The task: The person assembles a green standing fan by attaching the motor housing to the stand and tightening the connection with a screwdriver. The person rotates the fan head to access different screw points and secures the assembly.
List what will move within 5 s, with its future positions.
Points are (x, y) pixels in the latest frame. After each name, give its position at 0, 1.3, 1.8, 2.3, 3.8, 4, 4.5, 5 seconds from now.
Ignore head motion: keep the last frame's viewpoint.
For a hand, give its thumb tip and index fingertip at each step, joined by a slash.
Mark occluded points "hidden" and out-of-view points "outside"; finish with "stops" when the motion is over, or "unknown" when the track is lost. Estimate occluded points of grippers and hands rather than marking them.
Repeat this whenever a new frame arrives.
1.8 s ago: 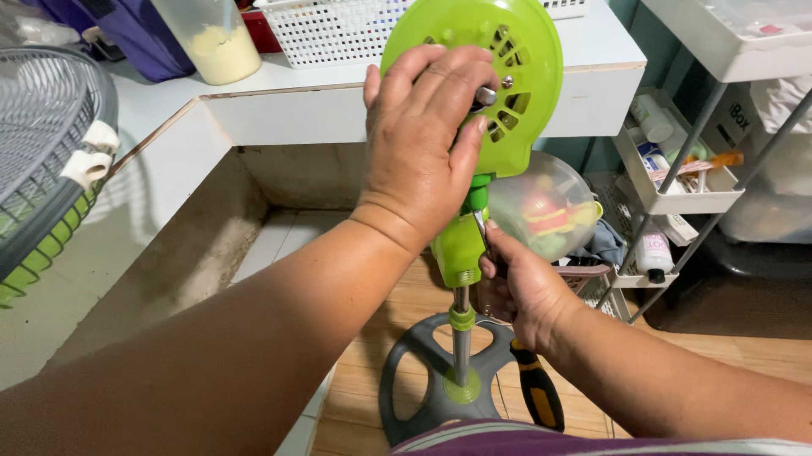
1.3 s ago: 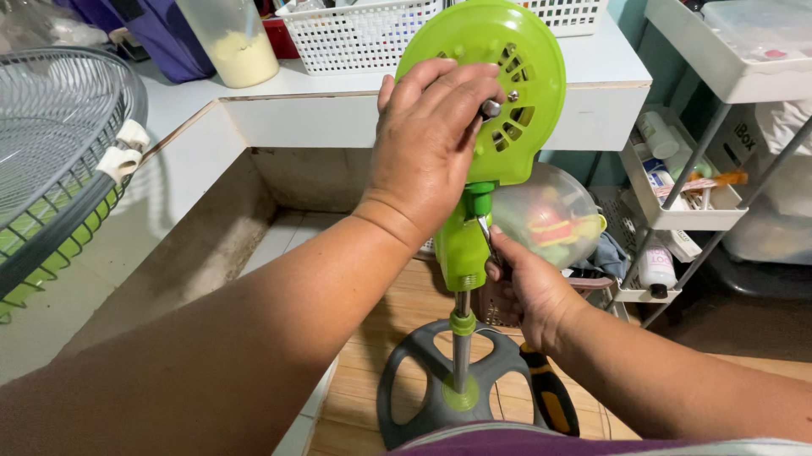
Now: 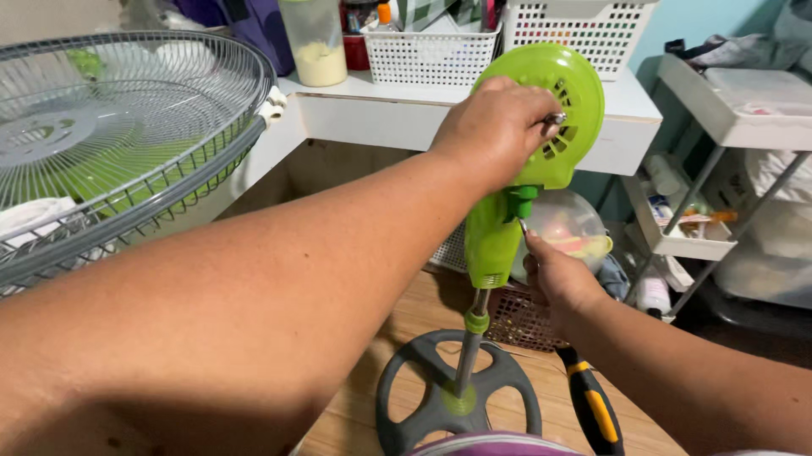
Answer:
green standing fan's motor head: (543, 120) (532, 119) (529, 108) (528, 115) (535, 69) (536, 63) (533, 40) (536, 20)
long screwdriver with black and yellow handle: (566, 345) (550, 326) (531, 315) (533, 319) (535, 281) (531, 274) (543, 244) (572, 222)
left hand: (553, 128)/(555, 111) (509, 139)/(541, 109) (509, 137)/(543, 101) (502, 131)/(544, 97) (537, 59)/(548, 17) (535, 74)/(547, 3) (514, 89)/outside (523, 54)/outside
right hand: (531, 231)/(535, 263) (522, 230)/(517, 256) (524, 220)/(521, 254) (523, 224)/(521, 257) (529, 177)/(518, 198) (529, 171)/(518, 187) (535, 143)/(527, 147) (550, 129)/(551, 100)

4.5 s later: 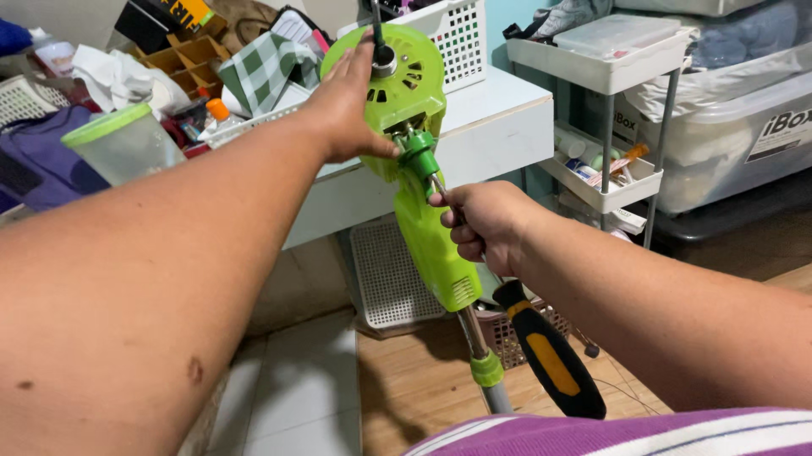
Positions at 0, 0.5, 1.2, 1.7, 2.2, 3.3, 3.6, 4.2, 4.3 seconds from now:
green standing fan's motor head: (391, 99) (383, 80) (393, 75) (392, 74) (394, 75) (394, 81) (401, 73) (397, 74) (400, 79)
long screwdriver with black and yellow handle: (509, 294) (522, 255) (523, 248) (521, 242) (516, 240) (513, 248) (518, 277) (475, 307) (472, 307)
left hand: (396, 151)/(362, 35) (387, 114)/(356, 23) (402, 58)/(371, 22) (380, 16)/(370, 19) (382, 22)/(370, 22) (378, 24)/(369, 27) (389, 31)/(380, 24) (386, 49)/(378, 36) (385, 48)/(378, 38)
right hand: (445, 195)/(439, 203) (452, 176)/(437, 147) (450, 175)/(424, 139) (450, 175)/(424, 140) (452, 179)/(421, 148) (451, 187)/(421, 154) (446, 195)/(425, 158) (429, 204)/(418, 209) (429, 202)/(419, 211)

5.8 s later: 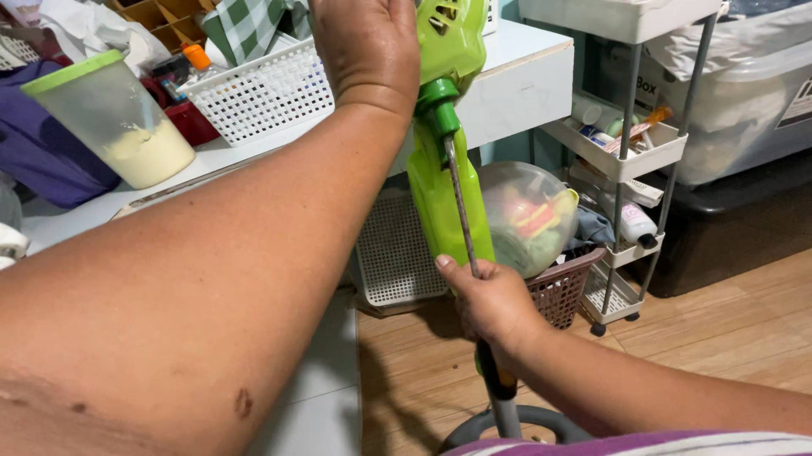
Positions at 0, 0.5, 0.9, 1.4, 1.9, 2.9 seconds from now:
green standing fan's motor head: (434, 32) (418, 44) (414, 33) (412, 30) (419, 33) (418, 40)
long screwdriver with black and yellow handle: (477, 276) (477, 269) (472, 281) (492, 253) (520, 279) (540, 293)
left hand: outside/(384, 4) outside/(370, 14) outside (399, 2)/outside (404, 0)/outside (399, 7)/outside
right hand: (440, 259)/(456, 288) (461, 238)/(464, 276) (463, 248)/(461, 264) (483, 235)/(474, 258) (500, 232)/(496, 266) (509, 226)/(510, 260)

